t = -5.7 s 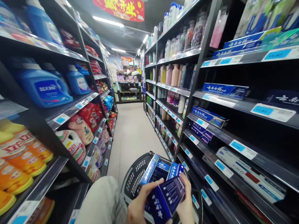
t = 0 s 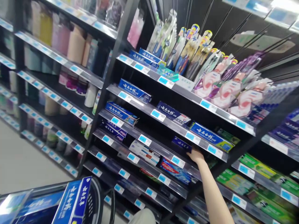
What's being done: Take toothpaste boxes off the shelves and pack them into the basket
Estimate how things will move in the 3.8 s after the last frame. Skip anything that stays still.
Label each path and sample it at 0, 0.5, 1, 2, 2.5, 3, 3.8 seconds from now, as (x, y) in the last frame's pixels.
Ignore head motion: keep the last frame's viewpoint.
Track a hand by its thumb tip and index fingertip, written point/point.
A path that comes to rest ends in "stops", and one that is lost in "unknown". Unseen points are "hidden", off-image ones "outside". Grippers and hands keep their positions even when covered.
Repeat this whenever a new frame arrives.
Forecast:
dark blue-purple toothpaste box: (183, 145) (183, 146) (121, 204) outside outside outside outside
right hand: (188, 152)/(191, 145) (189, 152)/(190, 144) (143, 198)/(140, 186) outside outside/(70, 221) (72, 218)/outside outside

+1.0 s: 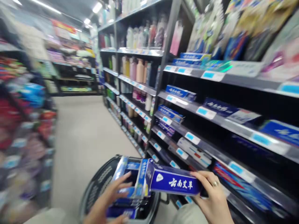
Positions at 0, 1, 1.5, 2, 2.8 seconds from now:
dark blue-purple toothpaste box: (177, 182) (115, 214) (122, 201) (126, 196) (117, 208)
left hand: (126, 214)/(127, 180) (80, 212)/(99, 187) (91, 209)/(108, 188) unknown
right hand: (195, 188)/(192, 175) outside/(151, 200) (143, 196)/(149, 177) (148, 179)/(147, 186) (140, 216)/(134, 203)

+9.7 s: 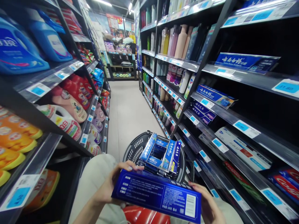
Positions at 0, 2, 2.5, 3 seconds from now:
dark blue-purple toothpaste box: (156, 195) (153, 168) (150, 172) (149, 176)
left hand: (120, 209)/(129, 171) (135, 157)/(137, 161) (139, 164)/(138, 161) unknown
right hand: (191, 223)/(193, 190) (171, 178)/(172, 168) unknown

